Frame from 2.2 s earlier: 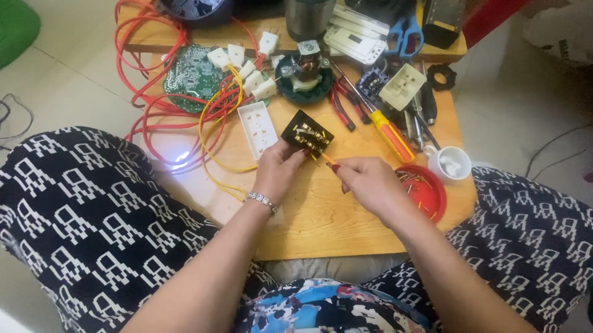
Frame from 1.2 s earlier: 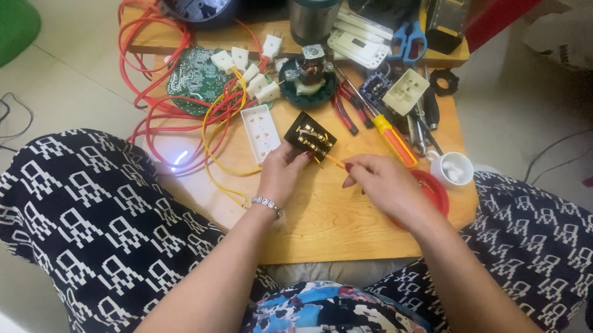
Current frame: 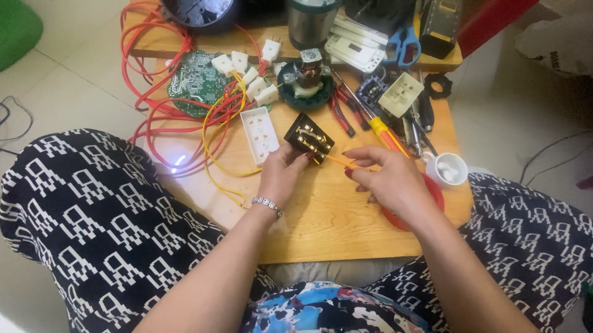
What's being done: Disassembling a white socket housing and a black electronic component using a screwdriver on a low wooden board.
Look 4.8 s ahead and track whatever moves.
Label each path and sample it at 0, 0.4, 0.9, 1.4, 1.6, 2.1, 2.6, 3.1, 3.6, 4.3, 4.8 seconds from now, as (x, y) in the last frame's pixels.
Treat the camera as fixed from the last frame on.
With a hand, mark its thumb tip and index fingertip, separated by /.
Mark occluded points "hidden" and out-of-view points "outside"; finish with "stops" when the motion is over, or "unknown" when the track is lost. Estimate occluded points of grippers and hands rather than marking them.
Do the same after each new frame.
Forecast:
black socket base with brass contacts: (309, 138) (308, 138) (308, 138) (308, 138) (308, 138) (306, 136) (299, 132) stops
small orange screwdriver: (348, 166) (344, 164) (343, 162) (343, 162) (348, 162) (346, 162) (343, 171) (301, 172) stops
right hand: (357, 179)/(349, 156) (356, 176)/(347, 163) (358, 176)/(346, 163) (357, 179)/(347, 162) (353, 181)/(348, 163) (348, 182)/(342, 161) (340, 173)/(345, 155) (339, 146)/(334, 148) (326, 154)/(322, 151) (335, 160)/(327, 170) (323, 156)/(326, 154)

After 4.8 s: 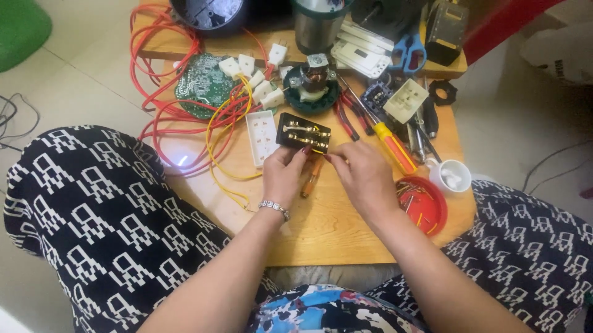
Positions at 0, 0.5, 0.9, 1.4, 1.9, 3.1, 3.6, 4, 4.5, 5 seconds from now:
right hand: (329, 157)/(332, 156) (337, 153)/(336, 151) (322, 159)/(323, 151) (330, 156)/(322, 153) (333, 155)/(327, 150) (329, 153)/(325, 150) (329, 151)/(328, 147) (332, 150)/(329, 145) (332, 144)/(329, 139) (333, 142)/(332, 138)

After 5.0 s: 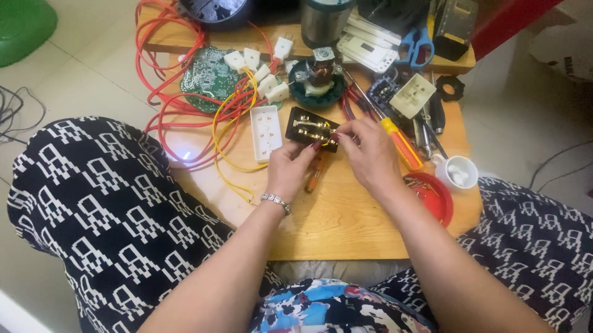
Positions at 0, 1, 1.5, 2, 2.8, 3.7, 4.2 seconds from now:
right hand: (339, 138)/(338, 134) (334, 138)/(336, 138) (335, 141)/(336, 141) (329, 143)/(331, 138) (330, 143)/(330, 136) (327, 147)/(327, 143) (352, 132)/(348, 123)

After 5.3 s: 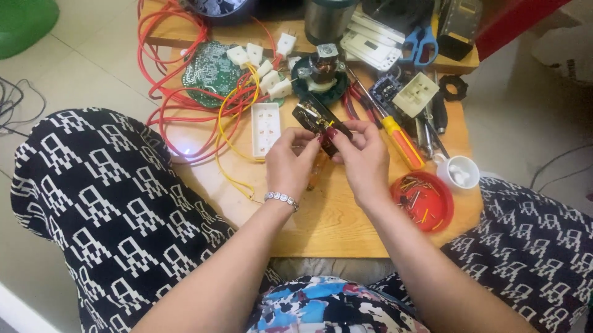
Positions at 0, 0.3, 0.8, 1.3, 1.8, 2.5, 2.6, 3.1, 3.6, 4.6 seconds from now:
left hand: (318, 143)/(314, 138) (316, 144)/(313, 137) (317, 142)/(313, 131) (315, 138)/(314, 131) (311, 137)/(315, 131) (307, 135)/(314, 130) (305, 134)/(314, 129) (303, 139)/(311, 134) (301, 140)/(311, 134) (305, 137)/(309, 132)

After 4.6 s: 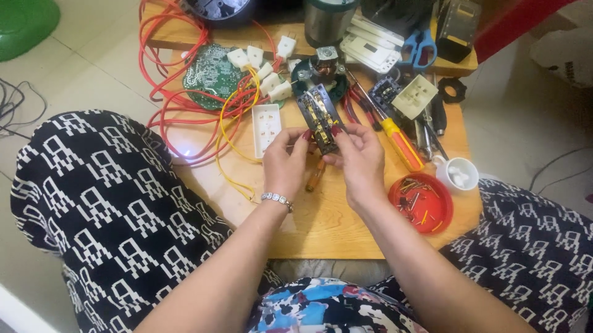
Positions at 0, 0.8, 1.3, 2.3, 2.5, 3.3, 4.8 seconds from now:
black socket base with brass contacts: (321, 118) (318, 118) (317, 121) (315, 122) (317, 120) (308, 127) (306, 124)
small orange screwdriver: (319, 169) (319, 169) (319, 169) (319, 169) (319, 169) (319, 169) (355, 160)
left hand: (305, 138)/(309, 133) (312, 136)/(309, 135) (314, 136)/(309, 136) (313, 138)/(304, 136) (311, 132)/(306, 125) stops
right hand: (338, 134)/(346, 126) (336, 136)/(343, 126) (333, 136)/(341, 127) (334, 135)/(341, 129) (335, 134)/(342, 127) (342, 167)/(356, 157) (346, 172)/(357, 169)

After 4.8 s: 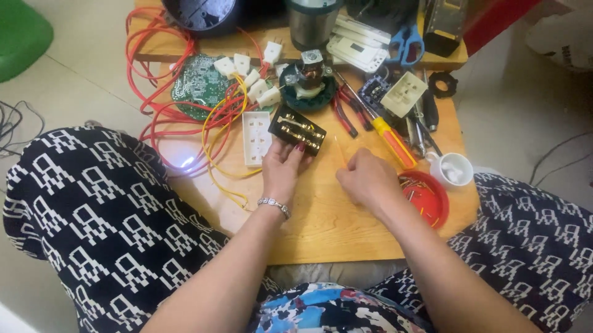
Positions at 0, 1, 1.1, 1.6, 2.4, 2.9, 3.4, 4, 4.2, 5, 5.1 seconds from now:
black socket base with brass contacts: (297, 129) (301, 132) (301, 132) (304, 133) (305, 134) (306, 135) (306, 133) (308, 135) stops
left hand: (303, 146)/(295, 133) (309, 148)/(300, 134) (309, 148)/(300, 134) (311, 150)/(304, 137) stops
right hand: (340, 174)/(352, 171) (346, 174)/(344, 166) (346, 175)/(345, 166) (348, 174)/(347, 167) (354, 173)/(354, 169) (348, 174)/(348, 168) (349, 177)/(356, 165) (353, 177)/(356, 167) (359, 167)/(353, 178) (356, 175)/(352, 168) (358, 170)/(351, 174)

